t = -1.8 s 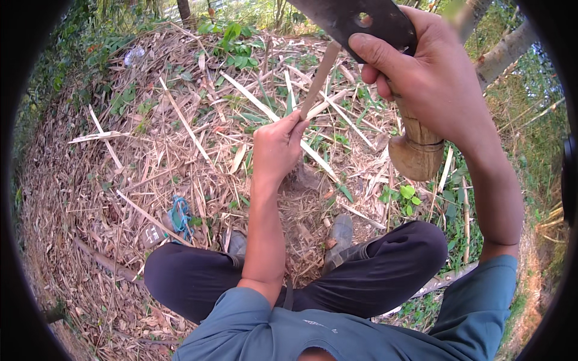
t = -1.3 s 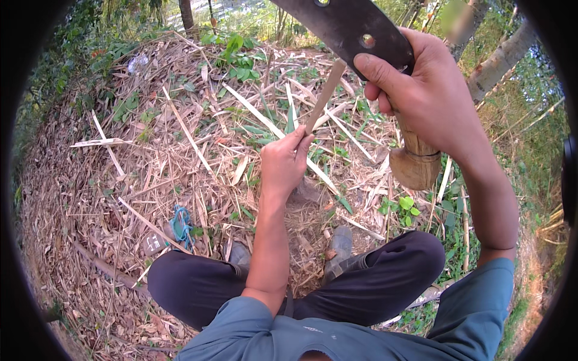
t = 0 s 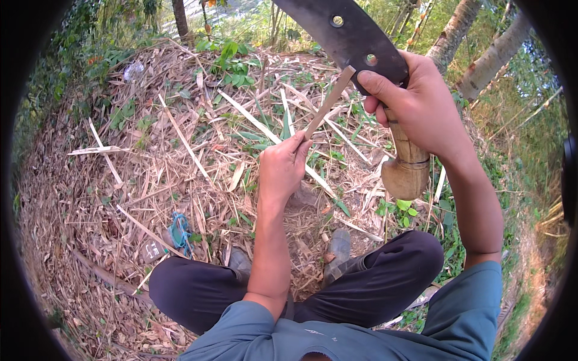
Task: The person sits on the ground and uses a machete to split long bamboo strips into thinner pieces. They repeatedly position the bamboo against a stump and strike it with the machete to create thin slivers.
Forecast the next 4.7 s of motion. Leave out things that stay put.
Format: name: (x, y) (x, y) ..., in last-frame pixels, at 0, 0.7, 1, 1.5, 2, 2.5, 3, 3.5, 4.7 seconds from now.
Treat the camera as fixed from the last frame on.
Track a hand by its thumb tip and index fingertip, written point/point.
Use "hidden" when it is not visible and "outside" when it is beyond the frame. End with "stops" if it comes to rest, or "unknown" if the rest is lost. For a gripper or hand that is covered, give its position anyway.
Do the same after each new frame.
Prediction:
machete with perforated blade and wooden handle: (366, 52) (366, 63) (344, 73) (351, 72) (331, 94) (348, 122) (333, 171) stops
long bamboo strip: (309, 131) (310, 129) (320, 118) (332, 120) (320, 119) (257, 112) (278, 101) (287, 106) (243, 106)
thin bamboo sliver: hidden hidden hidden hidden hidden hidden hidden (290, 80) (314, 123)
left hand: (308, 143)/(303, 131) (308, 144)/(306, 135) (311, 95)/(309, 68) (337, 70)/(341, 60) (319, 40)/(317, 34) (221, 40)/(221, 40) (262, 41)/(254, 33) (278, 42)/(276, 33) (202, 49)/(200, 46)
right hand: (365, 78)/(365, 83) (361, 85)/(355, 92) (345, 100)/(343, 105) (340, 94)/(337, 105) (331, 117)/(331, 121) (348, 130)/(349, 134) (323, 145)/(331, 141) (284, 77)/(279, 74) (316, 125)/(317, 120)

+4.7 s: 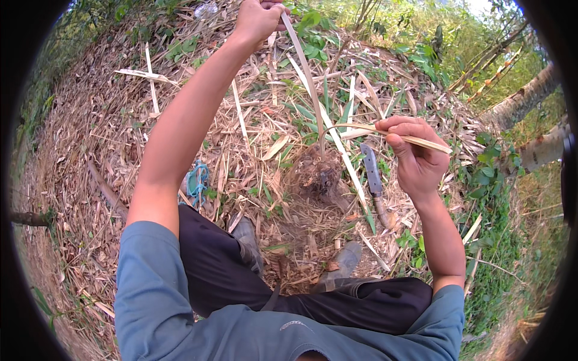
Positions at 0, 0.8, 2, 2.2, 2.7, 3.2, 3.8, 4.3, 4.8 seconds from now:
long bamboo strip: (309, 79) (294, 88) (309, 75) (325, 72) (355, 78) (353, 76) (250, 120) (314, 139) (310, 158)
thin bamboo sliver: (384, 132) (372, 153) hidden hidden hidden hidden hidden hidden hidden
left hand: (282, 3)/(280, 0) (257, 25)/(254, 21) (233, 29)/(233, 28) (262, 30)/(261, 30) (300, 27)/(301, 29) outside (314, 61)/(316, 70) (317, 143)/(310, 150) (311, 162)/(304, 163)
right hand: (385, 136)/(389, 130) (374, 169)/(385, 158) (456, 88)/(486, 73) (377, 126)/(387, 108) (402, 129)/(402, 148) (386, 144)/(381, 166) (384, 193)/(389, 192) (374, 208)/(385, 197) (378, 194)/(379, 195)

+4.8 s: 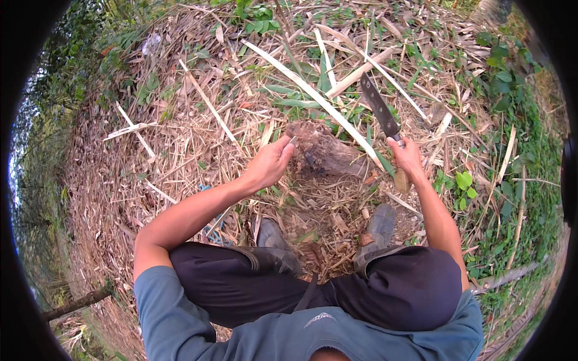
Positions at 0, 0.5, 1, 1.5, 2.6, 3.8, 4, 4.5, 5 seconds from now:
machete with perforated blade and wooden handle: (387, 124) (376, 58) (200, 89) (191, 101) (229, 76) (268, 81) (267, 70) hidden hidden
long bamboo strip: (292, 141) (298, 138) (261, 165) (258, 172) (267, 164) (283, 144) (280, 136) hidden outside
left hand: (293, 144)/(289, 147) (296, 140)/(289, 137) (264, 168)/(252, 160) (263, 172)/(247, 170) (266, 167)/(254, 166) (279, 154)/(273, 146) (277, 145)/(271, 141) unknown
right hand: (392, 143)/(394, 143) (364, 145)/(360, 138) (255, 234)/(247, 180) (246, 247)/(244, 211) (269, 221)/(268, 212) (288, 170)/(295, 187) (277, 161)/(281, 176) unknown

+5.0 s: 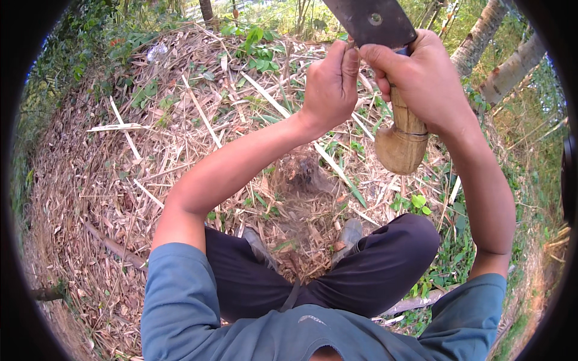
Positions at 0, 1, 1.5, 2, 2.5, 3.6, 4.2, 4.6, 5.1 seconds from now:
machete with perforated blade and wooden handle: (381, 25) (370, 40) (387, 25) (379, 20) (374, 21) (366, 59) (372, 82) (379, 133) (356, 159)
long bamboo strip: (350, 45) (350, 67) (352, 41) (351, 43) (347, 44) (280, 159) (293, 158) (280, 145) (305, 173)
left hand: (358, 52)/(354, 60) (356, 71)/(351, 75) (363, 49)/(358, 56) (361, 50)/(360, 56) (358, 50)/(355, 57) (340, 88)/(341, 92) (334, 102)/(335, 108) (300, 90)/(308, 102) (310, 121)/(320, 130)
right hand: (371, 55)/(375, 74) (368, 72)/(373, 87) (363, 49)/(373, 70) (370, 57)/(381, 72) (360, 47)/(373, 71) (359, 84)/(355, 92) (361, 100)/(364, 106) (377, 139)/(382, 136) (336, 123)/(338, 122)

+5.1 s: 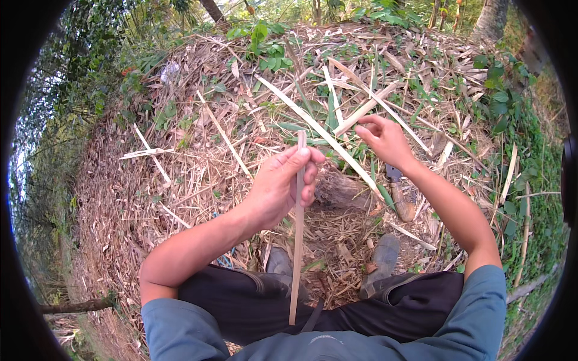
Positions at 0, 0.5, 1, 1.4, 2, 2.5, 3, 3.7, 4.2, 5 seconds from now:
long bamboo strip: (299, 221) (295, 270) (287, 276) (283, 271) (261, 274) (257, 277) (255, 286) (215, 306) (174, 295) (196, 167)
thin bamboo sliver: hidden hidden hidden hidden (263, 258) (282, 259) (297, 264) (316, 266) (392, 53) hidden
left hand: (302, 149)/(320, 159) (288, 203)/(306, 206) (278, 206)/(280, 211) (273, 204)/(276, 211) (234, 207)/(242, 210) (213, 218)/(224, 216) (185, 229)/(198, 222) (143, 257)/(152, 248) (78, 227)/(82, 225) (123, 147)/(135, 141)
right hand: (357, 129)/(361, 125) (279, 181)/(287, 189) (271, 183)/(280, 193) (271, 176)/(282, 191) (262, 220)/(266, 224) (275, 259)/(285, 264) (289, 249)/(297, 255) (305, 237)/(313, 243) (377, 63)/(375, 67) (279, 180)/(295, 196)

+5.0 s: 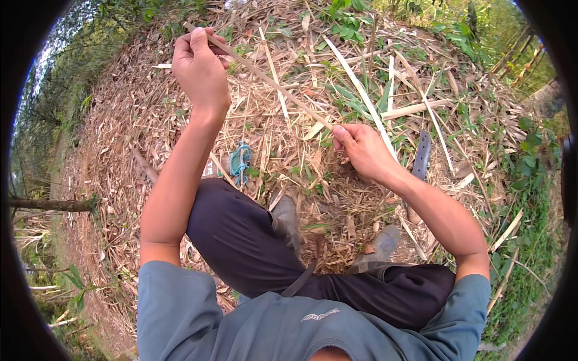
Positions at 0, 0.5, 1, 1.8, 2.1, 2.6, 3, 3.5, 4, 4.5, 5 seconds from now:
machete with perforated blade and wooden handle: (420, 168) (420, 168) (420, 168) (420, 168) (421, 169) (431, 181) (364, 177) (381, 145) (359, 189) (364, 172) (365, 168)
long bamboo strip: (266, 79) (325, 77) (321, 93) (342, 99) (317, 123) (353, 181) (353, 191) (359, 180) (365, 169) (353, 189) (356, 192)
left hand: (196, 31)/(212, 31) (174, 35)/(181, 25) unknown
right hand: (336, 127)/(340, 148) (356, 120)/(353, 140) (348, 129)/(342, 149) (353, 137)/(339, 159) (412, 178)/(422, 180) (425, 184)/(427, 184) (396, 188)/(399, 180) (404, 173)/(408, 165) (390, 189)/(392, 183) (396, 181)/(397, 175) (397, 172)/(401, 168)

